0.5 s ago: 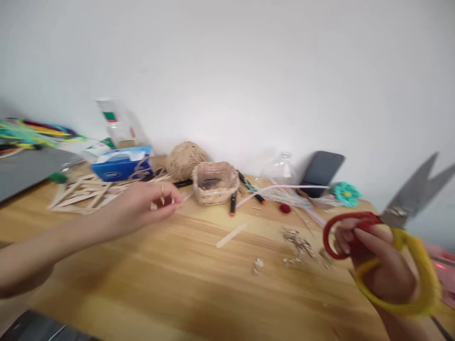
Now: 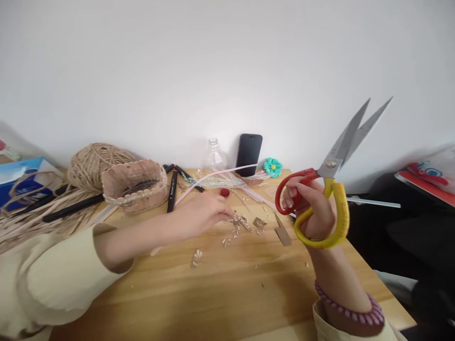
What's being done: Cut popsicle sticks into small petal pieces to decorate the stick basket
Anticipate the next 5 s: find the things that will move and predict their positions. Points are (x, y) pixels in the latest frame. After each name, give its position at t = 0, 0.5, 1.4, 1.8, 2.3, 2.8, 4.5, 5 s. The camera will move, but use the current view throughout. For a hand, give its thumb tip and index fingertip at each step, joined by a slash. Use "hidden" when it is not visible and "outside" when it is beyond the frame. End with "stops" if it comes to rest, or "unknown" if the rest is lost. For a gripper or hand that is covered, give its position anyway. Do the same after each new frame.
red and yellow scissors: (326, 180) (321, 178) (315, 178) (314, 177) (310, 179) (300, 177) (294, 181) (292, 182)
left hand: (228, 215)/(232, 222) (232, 213)/(232, 218) (237, 211)/(237, 211) (229, 206)/(232, 209) (182, 225)/(194, 211) (198, 210)/(195, 192) unknown
right hand: (295, 185)/(295, 196) (288, 188)/(286, 193) (284, 189)/(284, 194) (285, 188)/(284, 193) (281, 187)/(287, 203) (274, 186)/(281, 203) (269, 189)/(270, 199) (269, 190)/(273, 204)

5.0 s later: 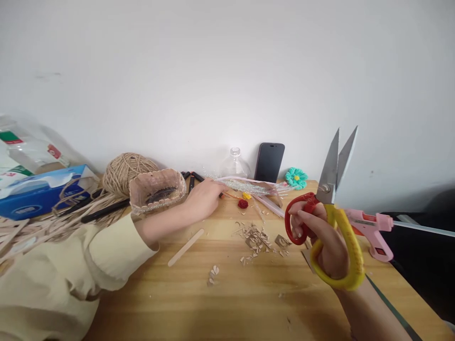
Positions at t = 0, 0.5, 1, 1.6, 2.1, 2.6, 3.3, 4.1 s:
red and yellow scissors: (325, 203) (324, 202) (323, 202) (319, 204) (319, 202) (320, 203) (287, 218) (287, 215)
long pink strip: (250, 181) (250, 181) (251, 186) (235, 188) (245, 187) (245, 187) (237, 188) (237, 188)
thin orange strip: (232, 197) (232, 197) (232, 197) (232, 197) (232, 197) (232, 197) (249, 217) (246, 240)
left hand: (211, 195)/(231, 194) (231, 199)/(232, 192) (227, 203)/(229, 195) (223, 210)/(223, 215) (221, 195)/(225, 199) (222, 199)/(220, 203) (247, 218)/(253, 222) (244, 223)/(246, 229)
right hand: (296, 209)/(301, 226) (292, 208)/(296, 221) (292, 209)/(297, 224) (289, 210)/(291, 221) (288, 210)/(292, 223) (288, 210)/(292, 223) (259, 230)/(259, 219) (258, 231)/(265, 221)

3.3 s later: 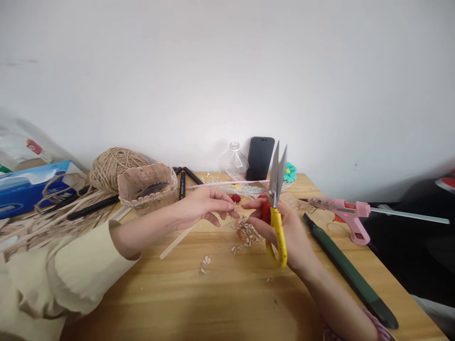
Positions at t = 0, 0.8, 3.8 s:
red and yellow scissors: (274, 207) (274, 204) (202, 212)
popsicle stick basket: (148, 187) (148, 187) (23, 100)
thin orange strip: (240, 208) (237, 230) hidden
left hand: (236, 208)/(243, 212) (234, 214)/(236, 220) (21, 141)/(5, 131)
right hand: (247, 219)/(248, 209) (246, 220)/(254, 211) (202, 223)/(208, 229)

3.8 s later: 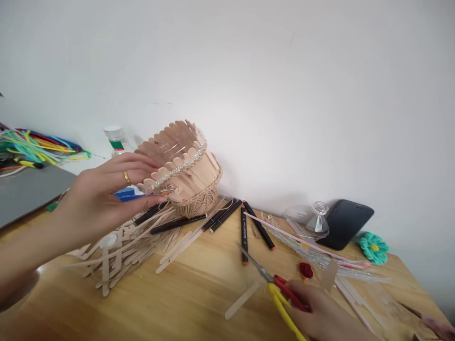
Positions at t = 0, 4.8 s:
popsicle stick basket: (180, 166) (245, 300)
left hand: (166, 197)/(161, 190) (171, 234)/(179, 233)

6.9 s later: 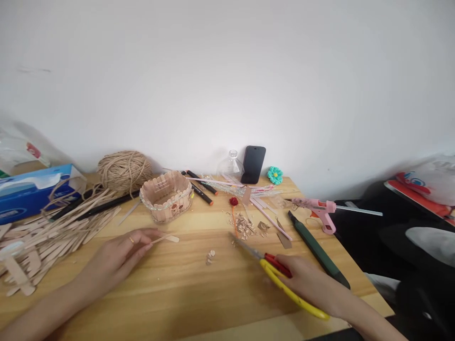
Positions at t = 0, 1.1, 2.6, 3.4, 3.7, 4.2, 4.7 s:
red and yellow scissors: (264, 261) (238, 225) (274, 213) (235, 215) (246, 210) (248, 211) (256, 207)
wooden popsicle stick: (153, 242) (199, 258) (252, 321) (227, 309) (210, 249) (219, 247) (217, 244)
left hand: (148, 246)/(151, 248) (204, 266)/(195, 262) outside/(233, 326) (220, 312)/(210, 315) (209, 252)/(209, 261) (217, 250)/(220, 255) (154, 208)/(171, 202)
right hand: (269, 274)/(279, 283) (219, 249)/(228, 239) (261, 239)/(262, 235) (225, 239)/(226, 235) (225, 233)/(229, 226) (224, 236)/(230, 225) (232, 227)/(238, 220)

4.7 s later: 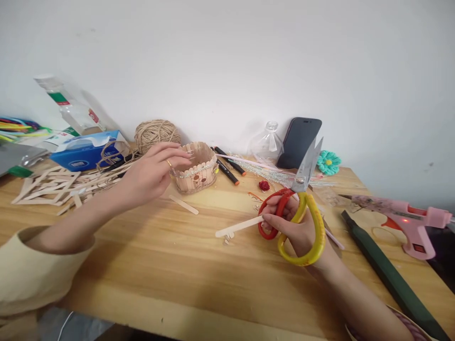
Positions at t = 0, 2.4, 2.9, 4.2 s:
popsicle stick basket: (194, 168) (204, 182) (199, 176) (197, 173)
wooden popsicle stick: (239, 226) hidden (252, 207) (251, 208)
left hand: (177, 174)/(194, 171) (185, 184)/(202, 168) (173, 177)/(182, 173) (178, 169)/(179, 172)

